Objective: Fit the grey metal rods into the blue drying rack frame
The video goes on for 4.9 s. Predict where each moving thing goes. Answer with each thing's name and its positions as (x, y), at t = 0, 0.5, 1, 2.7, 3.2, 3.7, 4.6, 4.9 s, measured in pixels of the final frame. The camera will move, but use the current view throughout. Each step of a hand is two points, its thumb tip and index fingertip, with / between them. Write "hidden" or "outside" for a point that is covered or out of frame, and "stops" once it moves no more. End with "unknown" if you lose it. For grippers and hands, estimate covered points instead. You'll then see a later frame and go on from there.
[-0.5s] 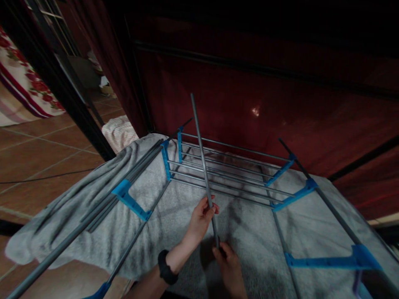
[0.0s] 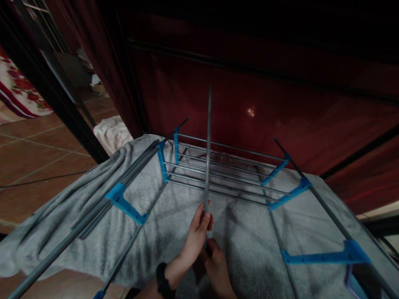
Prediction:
grey metal rod: (208, 172) (240, 182) (224, 217) (217, 213) (217, 212) (218, 212) (216, 211) (216, 210)
left hand: (211, 212)/(209, 205) (201, 213)/(197, 216) (192, 222)/(191, 222) (170, 191)/(160, 186) (169, 189)/(165, 189) (178, 191)/(172, 191) (200, 203)/(193, 201) (205, 206)/(198, 203)
right hand: (199, 249)/(199, 248) (235, 221)/(230, 219) (266, 215)/(265, 212) unknown

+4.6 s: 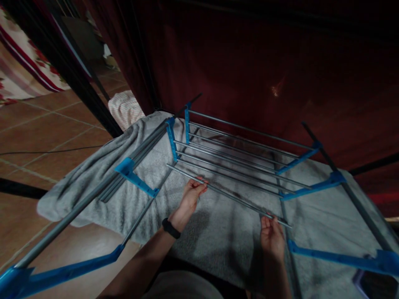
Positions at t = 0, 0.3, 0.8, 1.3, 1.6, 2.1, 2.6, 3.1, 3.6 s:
grey metal rod: (224, 194) (224, 193) (219, 191) (217, 191) (219, 191) (223, 194) (223, 194) (223, 194) (216, 189)
left hand: (208, 185)/(201, 181) (213, 188)/(206, 184) (213, 190)/(208, 185) (210, 188)/(207, 185) (206, 184)/(203, 186) (207, 184)/(202, 184) (187, 171)/(187, 173) (175, 165)/(175, 166) (173, 167)/(169, 170)

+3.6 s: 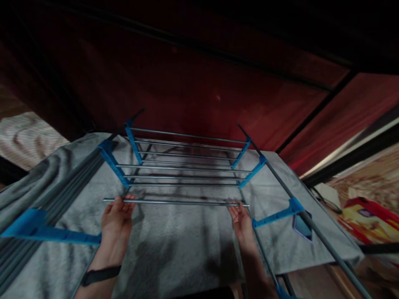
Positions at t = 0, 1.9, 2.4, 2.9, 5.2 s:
grey metal rod: (181, 203) (202, 215) (201, 218) (203, 215) (199, 203)
left hand: (124, 196)/(118, 203) (141, 225)/(148, 217) (147, 231)/(160, 221) (146, 232)/(161, 222) unknown

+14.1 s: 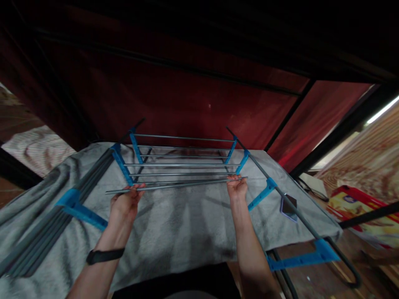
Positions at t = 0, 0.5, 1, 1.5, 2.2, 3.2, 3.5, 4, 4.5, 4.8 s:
grey metal rod: (182, 184) (184, 187) (187, 193) (187, 191) (183, 186) (184, 184) (184, 184) (181, 184) (181, 190) (182, 195)
left hand: (138, 189)/(130, 187) (127, 181)/(131, 177) (124, 178)/(124, 180) (132, 182)/(133, 180) (152, 193)/(149, 188) (154, 193)/(151, 189) (154, 192)/(150, 189) (153, 186)/(149, 182) (154, 190)/(147, 189) (156, 191)/(148, 193)
right hand: (245, 177)/(241, 178) (244, 183)/(241, 190) (242, 191)/(241, 196) (228, 188)/(230, 190) (223, 179)/(225, 179) (241, 167)/(232, 168) (240, 169)/(232, 170) (236, 172)/(233, 173) (229, 184)/(230, 187) (226, 193)/(226, 196)

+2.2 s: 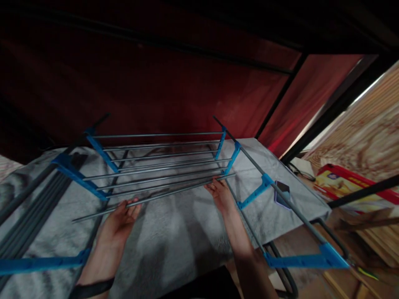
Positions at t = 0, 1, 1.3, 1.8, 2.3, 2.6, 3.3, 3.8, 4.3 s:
grey metal rod: (167, 194) (168, 192) (167, 192) (164, 192) (166, 198) (169, 201) (161, 202) (164, 200) (171, 201)
left hand: (130, 207)/(124, 204) (132, 207)/(126, 205) (132, 206)/(125, 205) (128, 200)/(121, 198) (131, 203)/(123, 204) (135, 203)/(125, 207) (132, 202)/(124, 203) (132, 200)/(124, 201) (111, 199)/(108, 199)
right hand: (213, 179)/(216, 178) (232, 164)/(223, 166) (231, 165)/(223, 168) (227, 169)/(224, 170) (221, 182)/(223, 184) (218, 192)/(219, 194) (202, 198)/(202, 192) (203, 200)/(202, 196) (209, 205)/(210, 200)

